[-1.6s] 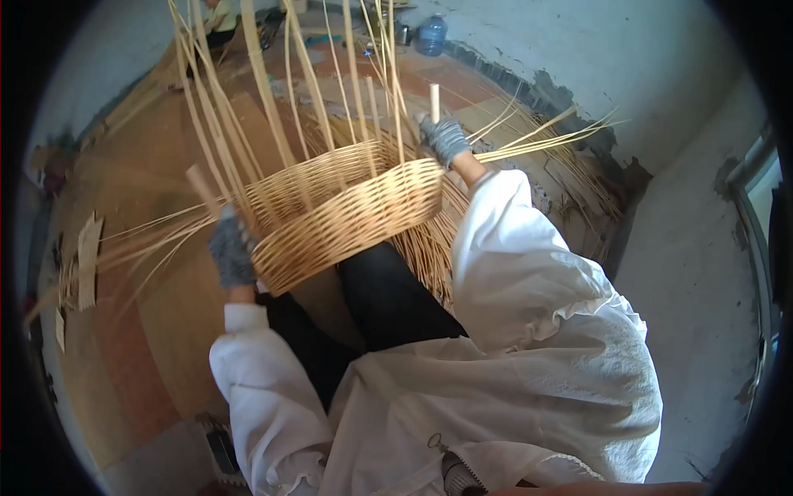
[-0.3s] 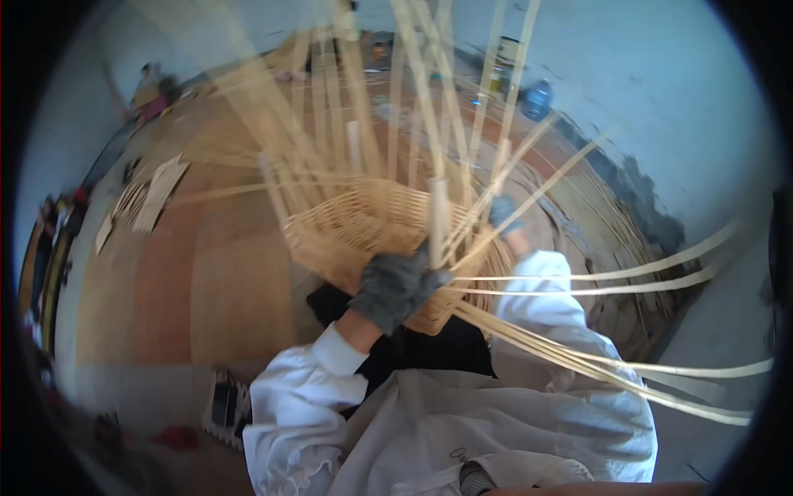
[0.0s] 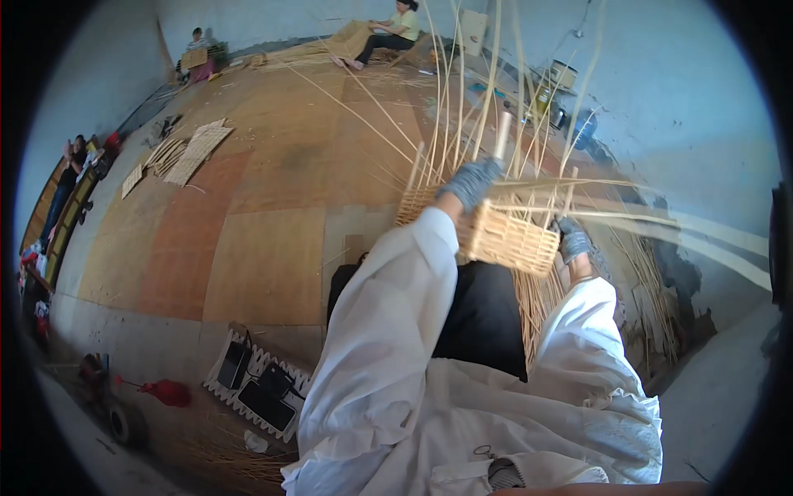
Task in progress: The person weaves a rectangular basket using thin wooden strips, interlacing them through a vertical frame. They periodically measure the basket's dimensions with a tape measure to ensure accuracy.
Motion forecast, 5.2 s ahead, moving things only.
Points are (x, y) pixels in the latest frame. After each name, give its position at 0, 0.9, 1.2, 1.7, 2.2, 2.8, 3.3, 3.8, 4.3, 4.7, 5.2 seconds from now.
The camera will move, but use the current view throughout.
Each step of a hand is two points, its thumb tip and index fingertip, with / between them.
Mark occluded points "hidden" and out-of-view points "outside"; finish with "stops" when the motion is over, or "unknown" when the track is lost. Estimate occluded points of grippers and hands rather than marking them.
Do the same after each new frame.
partly woven rectangular wicker basket: (489, 229) (465, 255) (464, 258) (446, 284) (441, 294) (437, 296) (419, 306) (437, 293) (435, 298) (437, 299) (435, 291)
left hand: (497, 163)/(495, 175) (382, 205)/(389, 208) (365, 213)/(375, 211) (369, 224)/(374, 226) (402, 284)/(394, 272) (413, 279)/(408, 275) (409, 284)/(405, 281) (415, 299)/(409, 285) (426, 272)/(411, 274) (433, 272)/(412, 265) (485, 288)/(467, 270)
right hand: (559, 214)/(554, 215) (509, 203)/(508, 203) (515, 211)/(511, 205) (504, 253)/(498, 246) (479, 273)/(476, 268) (451, 280)/(446, 275) (412, 210)/(414, 198) (464, 268)/(462, 270) (435, 226)/(441, 214) (487, 259)/(484, 253) (511, 256)/(503, 255)

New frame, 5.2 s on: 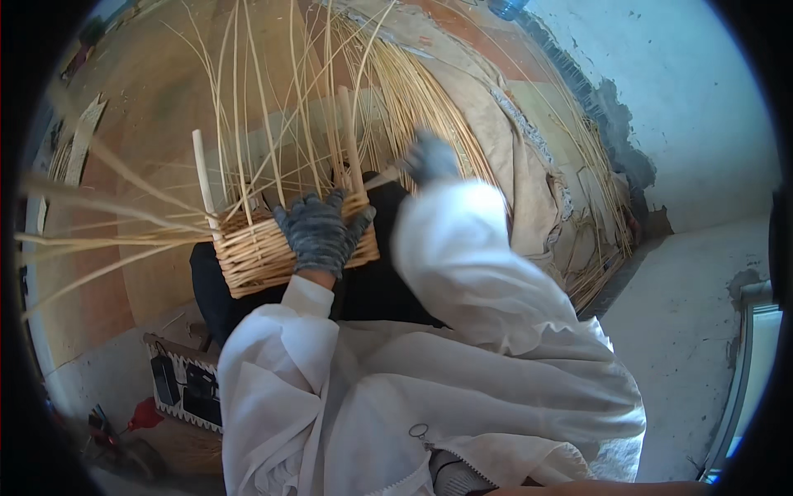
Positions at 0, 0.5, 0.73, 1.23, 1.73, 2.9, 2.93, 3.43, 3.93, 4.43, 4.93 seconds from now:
partly woven rectangular wicker basket: (283, 238) (295, 240) (279, 226) (281, 227) (301, 227) (318, 217) (319, 219) (317, 223) (294, 229) (293, 224) (295, 231)
left hand: (371, 214)/(336, 185) (266, 242)/(232, 226) (259, 220)/(231, 209) (248, 228)/(228, 217) (265, 208)/(255, 200) (314, 190)/(301, 189) (310, 186)/(293, 188) (319, 175)/(296, 187) (252, 228)/(238, 206) (250, 230)/(238, 202) (266, 202)/(254, 196)
right hand: (416, 145)/(403, 144) (265, 249)/(272, 234) (197, 191)/(207, 178) (302, 178)/(300, 182) (271, 128)/(276, 118) (342, 125)/(343, 118) (335, 109)/(339, 101) (387, 139)/(386, 141) (271, 198)/(273, 192) (270, 167)/(269, 170) (336, 169)/(334, 175)

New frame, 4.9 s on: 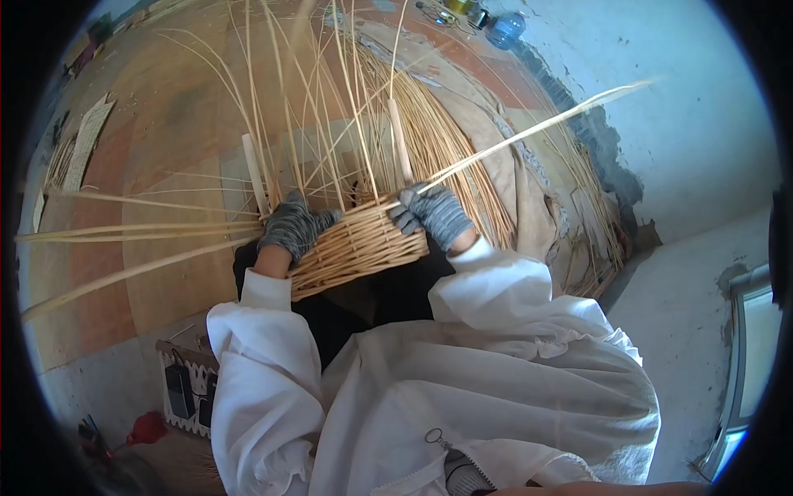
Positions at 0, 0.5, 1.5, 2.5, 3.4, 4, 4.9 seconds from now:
partly woven rectangular wicker basket: (353, 238) (355, 239) (354, 238) (367, 236) (373, 228) (341, 234) (333, 247)
left hand: (325, 209)/(307, 204) (331, 195)/(315, 206) (420, 215)/(391, 190) (323, 205)/(317, 201) (316, 256)/(292, 241) (287, 238)/(263, 227) (288, 211)/(284, 209)
right hand: (400, 183)/(394, 189) (401, 147)/(398, 137) (486, 170)/(477, 173) (401, 202)/(400, 193) (430, 174)/(436, 167) (371, 175)/(361, 183) (285, 107)/(286, 86)

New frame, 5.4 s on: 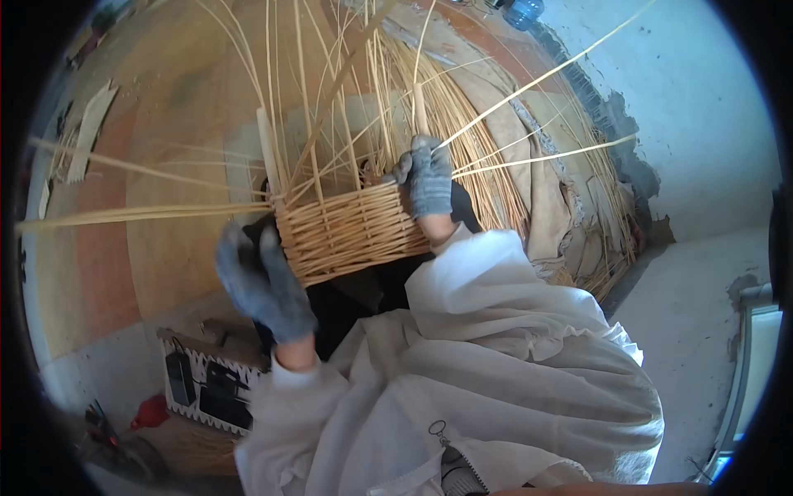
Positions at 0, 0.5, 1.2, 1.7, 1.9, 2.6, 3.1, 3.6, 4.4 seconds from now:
partly woven rectangular wicker basket: (353, 226) (378, 221) (357, 230) (355, 228) (351, 226) (368, 226) (372, 212) (366, 212) (366, 224)
left hand: (259, 230)/(234, 216) (351, 167)/(331, 143) (414, 200)/(380, 185) (315, 229)/(287, 214) (311, 226)/(283, 214) (313, 222)/(286, 209) (369, 217)/(347, 179) (367, 210)/(335, 193) (459, 201)/(442, 172)
right hand: (417, 150)/(415, 149) (442, 151)/(441, 156) (503, 155)/(493, 153) (332, 160)/(335, 156) (328, 125)/(326, 121) (410, 107)/(397, 113) (389, 142)/(381, 142) (441, 126)/(437, 109) (517, 162)/(517, 159)

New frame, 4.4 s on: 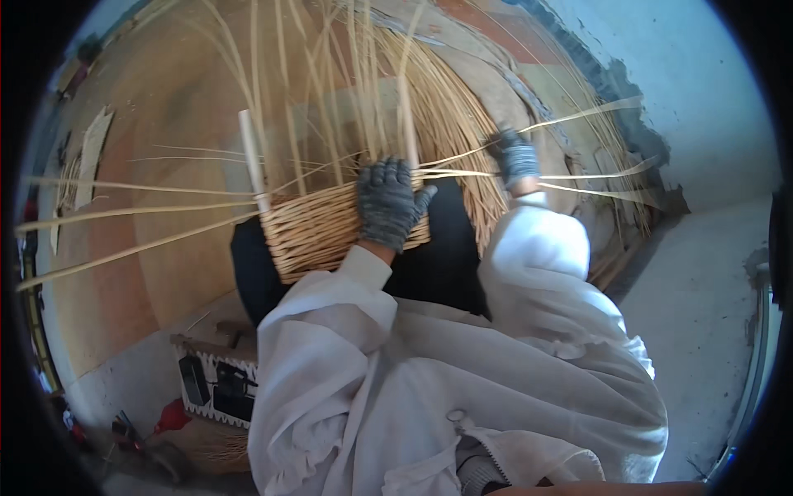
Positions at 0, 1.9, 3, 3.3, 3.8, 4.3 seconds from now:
left hand: (430, 193)/(408, 166) (395, 190)/(360, 169) (260, 234)/(243, 213) (330, 225)/(301, 191) (390, 201)/(363, 159) (440, 172)/(420, 149)
right hand: (500, 145)/(501, 142) (455, 143)/(454, 128) (359, 177)/(363, 181) (347, 171)/(350, 167) (388, 127)/(388, 110) (477, 144)/(466, 127)

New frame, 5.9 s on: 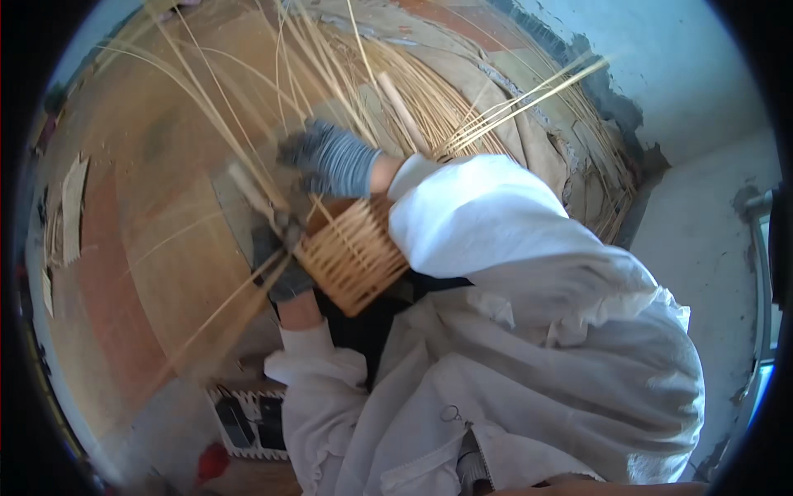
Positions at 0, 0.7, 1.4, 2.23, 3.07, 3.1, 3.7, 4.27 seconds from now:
partly woven rectangular wicker basket: (359, 246) (366, 236) (380, 224) (367, 240) (372, 227) (375, 227) (372, 229) (397, 209)
left hand: (255, 228)/(278, 219) (304, 249)/(284, 240) (356, 215)/(317, 203) (316, 244)/(291, 238) (325, 245)/(289, 235) (329, 245)/(292, 235) (373, 210)/(331, 185) (348, 141)/(340, 126)
right hand: (296, 192)/(282, 157) (363, 178)/(359, 180) (408, 145)/(404, 146) (319, 187)/(302, 183) (391, 167)/(375, 156) (379, 148)/(366, 139) (313, 135)/(309, 116) (449, 129)/(438, 122)

